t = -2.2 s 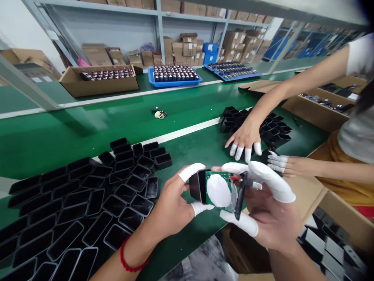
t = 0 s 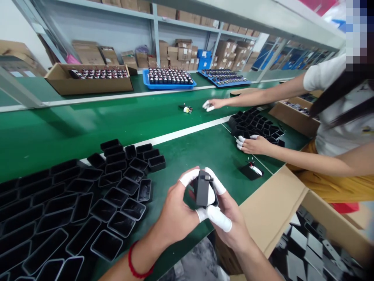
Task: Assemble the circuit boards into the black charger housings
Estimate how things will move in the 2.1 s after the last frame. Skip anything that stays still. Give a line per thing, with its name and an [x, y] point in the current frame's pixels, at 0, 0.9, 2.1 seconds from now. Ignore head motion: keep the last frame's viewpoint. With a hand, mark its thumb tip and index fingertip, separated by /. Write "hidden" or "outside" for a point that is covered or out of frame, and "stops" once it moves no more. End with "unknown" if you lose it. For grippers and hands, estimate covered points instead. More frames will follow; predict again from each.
black charger housing: [197, 190] [202, 189] [211, 195]
green circuit board with white pad and black plug cap: [207, 192] [212, 192] [219, 191]
left hand: [211, 207]/[203, 173] [214, 203]/[209, 173] [212, 200]/[215, 174]
right hand: [209, 203]/[207, 172] [207, 210]/[224, 173] [221, 188]/[209, 189]

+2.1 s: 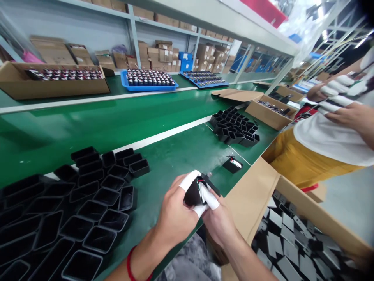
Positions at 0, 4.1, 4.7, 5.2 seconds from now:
black charger housing: [194, 194] [225, 157] stops
green circuit board with white pad and black plug cap: [202, 190] [228, 153] stops
black charger housing: hidden [243, 215] [169, 210] [153, 201]
black charger housing: hidden [254, 217] [181, 192] [171, 184]
left hand: [196, 200]/[197, 174] [168, 251]/[170, 221] [152, 223]/[163, 216] [154, 228]/[163, 229]
right hand: [202, 187]/[192, 189] [212, 220]/[215, 196] [187, 214]/[181, 185] [173, 183]/[170, 175]

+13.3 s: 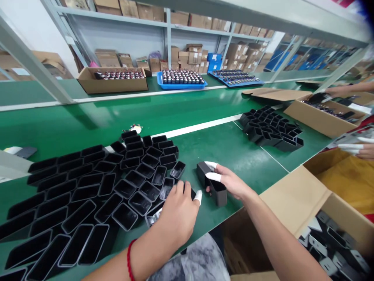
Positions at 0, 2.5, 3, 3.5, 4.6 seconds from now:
black charger housing: hidden [196, 182] [215, 183] [247, 184] [244, 183]
green circuit board with white pad and black plug cap: [136, 129] [187, 106] [317, 160] outside [279, 165]
right hand: [206, 174]/[202, 164] [190, 117]/[189, 117] [258, 184]/[250, 160] [316, 212]/[295, 172] [275, 206]/[325, 170]

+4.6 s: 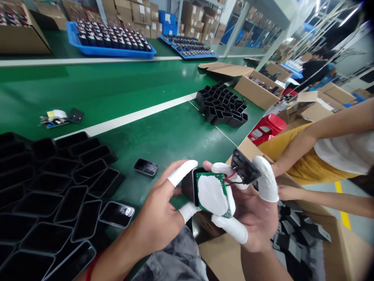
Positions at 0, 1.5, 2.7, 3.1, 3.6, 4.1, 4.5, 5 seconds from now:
black charger housing: [191, 187] [191, 188] [194, 190] [198, 191] [199, 194] [198, 193] [194, 186] [202, 183]
green circuit board with white pad and black plug cap: [212, 194] [209, 191] [208, 191] [206, 193] [209, 198] [209, 195] [205, 186] [212, 183]
left hand: [197, 200]/[198, 166] [196, 202]/[205, 170] [205, 207]/[208, 172] [203, 205]/[206, 171] [201, 204]/[209, 174] [198, 202]/[204, 172] [194, 193]/[196, 164] [201, 187]/[206, 163]
right hand: [219, 217]/[263, 160] [212, 216]/[253, 168] [223, 223]/[231, 159] [205, 190]/[201, 164] [213, 200]/[204, 168] [218, 194]/[201, 175] [211, 191]/[197, 173] [232, 170]/[205, 166]

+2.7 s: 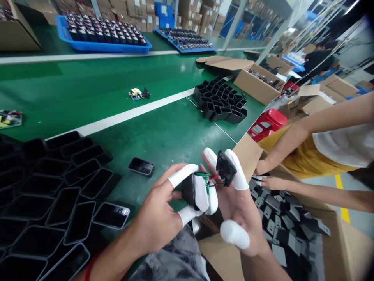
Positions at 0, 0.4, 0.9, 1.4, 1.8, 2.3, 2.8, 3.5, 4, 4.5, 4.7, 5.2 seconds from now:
black charger housing: [189, 190] [193, 191] [195, 194] [193, 193] [189, 186] [198, 182] [197, 164] [206, 123] hidden hidden hidden hidden
green circuit board with white pad and black plug cap: [203, 191] [202, 192] [205, 198] [205, 195] [201, 186] [209, 182] [204, 156] [210, 123] hidden hidden hidden hidden
green circuit board with yellow transformer and black plug cap: [9, 119] [9, 119] [9, 119] [9, 119] [9, 119] [9, 119] [9, 119] [9, 119] [124, 76] [119, 84] [116, 86] [151, 99]
left hand: [201, 207]/[204, 171] [200, 205]/[201, 169] [197, 203]/[204, 173] [194, 201]/[199, 171] [190, 193]/[191, 163] [197, 186]/[201, 161] [194, 172]/[195, 143] [134, 96]/[129, 86] [131, 101]/[126, 98] [121, 97]/[119, 94] [118, 95]/[116, 92] [144, 112]/[156, 85]
right hand: [218, 225]/[228, 157] [201, 190]/[197, 162] [209, 200]/[200, 166] [214, 194]/[197, 174] [207, 191]/[193, 172] [229, 169]/[201, 164] [204, 150]/[187, 155] [222, 127]/[220, 130] unknown

